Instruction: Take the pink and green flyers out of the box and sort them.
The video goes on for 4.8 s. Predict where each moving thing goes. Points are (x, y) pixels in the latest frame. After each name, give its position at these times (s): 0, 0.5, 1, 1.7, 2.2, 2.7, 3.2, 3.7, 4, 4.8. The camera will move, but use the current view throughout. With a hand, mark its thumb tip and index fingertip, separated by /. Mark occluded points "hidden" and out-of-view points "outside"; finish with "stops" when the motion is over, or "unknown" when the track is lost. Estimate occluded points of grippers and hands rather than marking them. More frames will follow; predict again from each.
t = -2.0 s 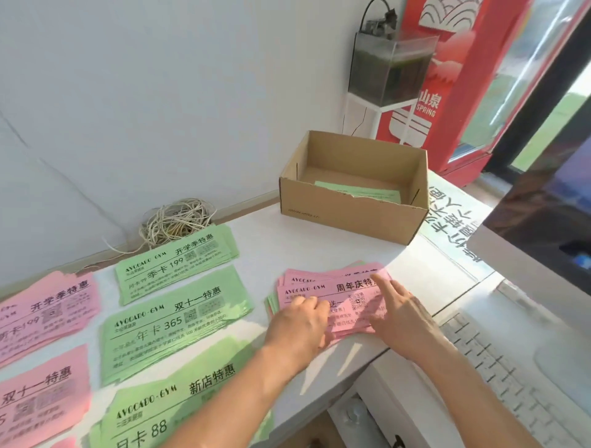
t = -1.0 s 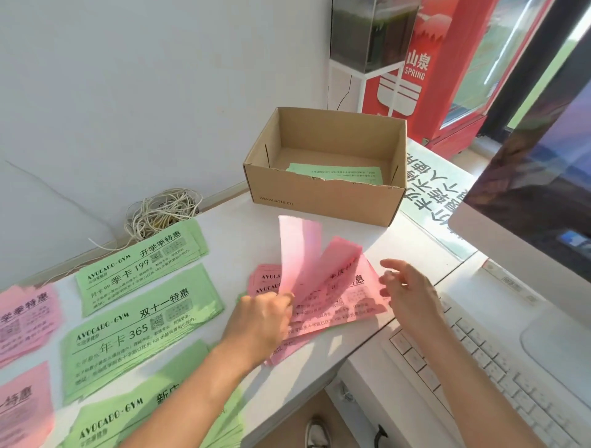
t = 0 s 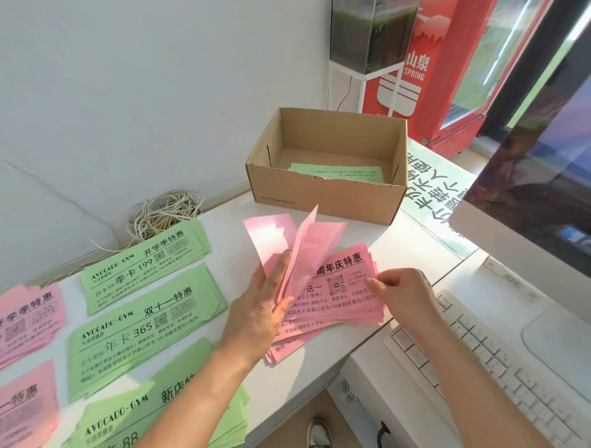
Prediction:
bunch of pink anniversary flyers: (307, 277) (312, 274) (308, 276) (310, 279) (307, 276) (319, 285) (305, 272) (310, 280) (318, 285) (326, 269)
left hand: (294, 299)/(288, 249) (300, 297)/(299, 250) (311, 298)/(302, 265) (316, 311)/(299, 251) (290, 290)/(284, 245) (299, 290)/(292, 283) (317, 286)/(302, 303) (300, 277)/(286, 307) (331, 338)/(326, 306) (260, 289)/(283, 269)
right hand: (364, 276)/(364, 290) (352, 249)/(371, 280) (355, 260)/(369, 284) (352, 248)/(364, 278) (365, 255)/(360, 275) (369, 247)/(357, 270) (328, 278)/(311, 268) (379, 257)/(375, 253) (357, 251)/(360, 253) (365, 280)/(363, 234)

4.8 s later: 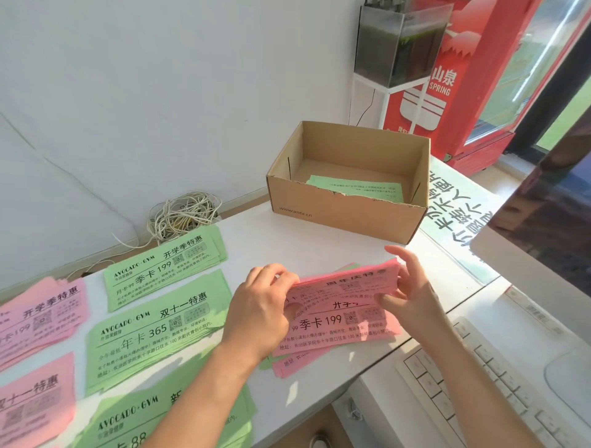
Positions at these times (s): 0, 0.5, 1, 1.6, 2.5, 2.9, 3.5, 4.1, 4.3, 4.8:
bunch of pink anniversary flyers: (340, 286) (288, 268) (107, 340) (1, 431) outside outside outside stops
bunch of pink back-to-school flyers: (332, 328) (332, 328) (332, 328) (332, 328) (332, 328) (332, 328) (332, 328) (332, 328) (332, 328) (334, 307)
left hand: (273, 301)/(297, 282) (227, 270)/(206, 249) outside outside outside outside outside (278, 339)/(282, 319) (316, 343)/(312, 312) (320, 330)/(313, 325)
right hand: (379, 300)/(380, 253) (352, 262)/(338, 212) (137, 335)/(74, 275) (17, 405)/outside outside outside outside (305, 348)/(307, 289) (343, 340)/(352, 275) (393, 278)/(380, 275)

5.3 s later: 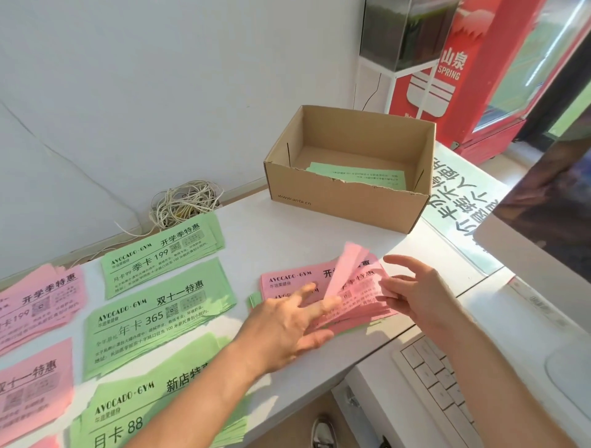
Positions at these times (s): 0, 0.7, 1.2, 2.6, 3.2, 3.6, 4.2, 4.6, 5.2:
bunch of pink back-to-school flyers: (331, 291) (323, 289) (311, 279) (312, 277) (310, 271) (308, 270) (320, 278) (325, 292) (265, 275)
left hand: (327, 325)/(343, 285) (321, 315)/(314, 272) (298, 287)/(286, 297) (303, 290)/(271, 300) (293, 286)/(284, 281) (319, 302)/(301, 252) (309, 309)/(317, 258) (304, 303)/(311, 289) (227, 308)/(183, 234)
right hand: (384, 284)/(381, 260) (380, 278)/(379, 258) (381, 278)/(382, 256) (383, 264)/(374, 260) (372, 253)/(368, 261) (367, 233)/(357, 248) (375, 219)/(360, 229) (361, 265)/(361, 255) (296, 250)/(306, 240)

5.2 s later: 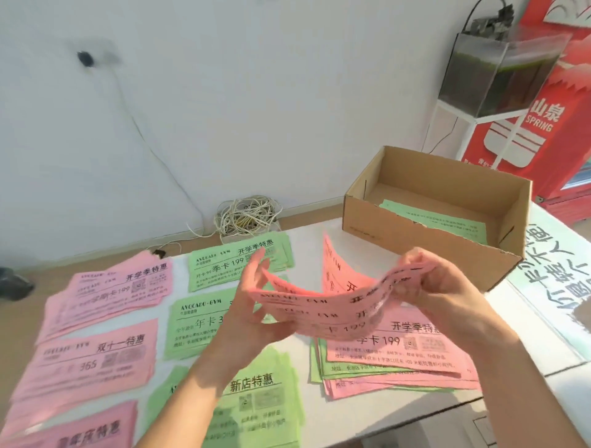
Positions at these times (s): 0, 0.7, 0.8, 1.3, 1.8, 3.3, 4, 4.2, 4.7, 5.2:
bunch of pink back-to-school flyers: (342, 305) (88, 326) (65, 343) (85, 371) (118, 290) (121, 293) stops
thin bunch of pink back-to-school flyers: (392, 344) (392, 344) (392, 344) (392, 344) (392, 344) (392, 344) (383, 329) (380, 330) (383, 325) (378, 317)
left hand: (303, 327)/(275, 252) (15, 370)/(2, 351) outside (18, 408)/(14, 396) (54, 305)/(58, 292) (357, 368)/(362, 338) (368, 357)/(362, 334) (361, 358)/(358, 338) (369, 359)/(365, 330) (348, 328)/(342, 338)
right hand: (391, 290)/(392, 281) (120, 304)/(77, 273) (98, 321)/(44, 279) (128, 359)/(97, 333) (136, 327)/(128, 287) (379, 371)/(399, 318) (457, 333)/(448, 318) (465, 328)/(451, 318) (452, 334)/(450, 333) (448, 324)/(446, 332)

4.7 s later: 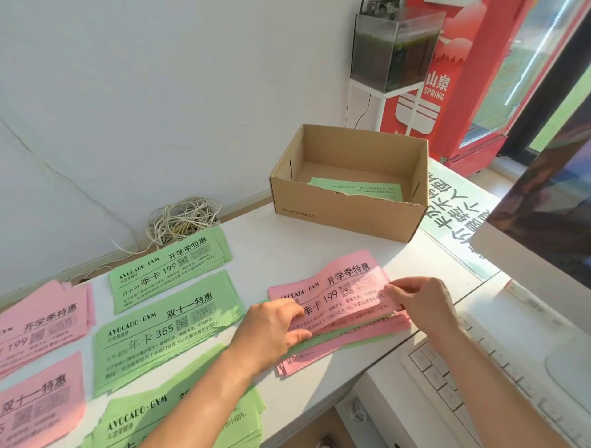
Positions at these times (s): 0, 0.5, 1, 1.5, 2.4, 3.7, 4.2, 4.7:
thin bunch of pink back-to-school flyers: (331, 296) (325, 289) (331, 288) (318, 279) (326, 293) outside (8, 343) (42, 331)
left hand: (317, 329)/(310, 303) (294, 305)/(289, 317) (306, 313)/(293, 293) (285, 304)/(299, 265) (293, 318)/(306, 317) outside outside outside
right hand: (386, 286)/(384, 287) (381, 278)/(380, 287) (381, 269)/(379, 286) (381, 259)/(379, 284) (368, 271)/(361, 277) (33, 402)/(2, 366) (39, 336)/(34, 313) (2, 443)/(9, 406)

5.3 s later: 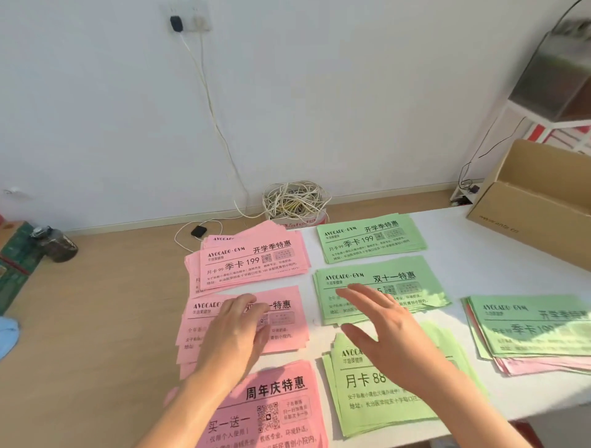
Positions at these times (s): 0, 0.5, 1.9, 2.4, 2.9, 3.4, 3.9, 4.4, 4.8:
bunch of green back-to-school flyers: (534, 325) (534, 325) (515, 315) (502, 307) (499, 315) (495, 307) stops
left hand: (266, 332)/(264, 311) (528, 356)/(525, 347) (525, 318)/(520, 317) (556, 344)/(543, 303) (543, 327)/(537, 315) (521, 322)/(547, 294) (515, 315)/(533, 281) (554, 342)/(540, 308) (508, 315)/(551, 286)
right hand: (340, 323)/(334, 283) (582, 371)/(574, 322) outside outside outside outside outside outside outside

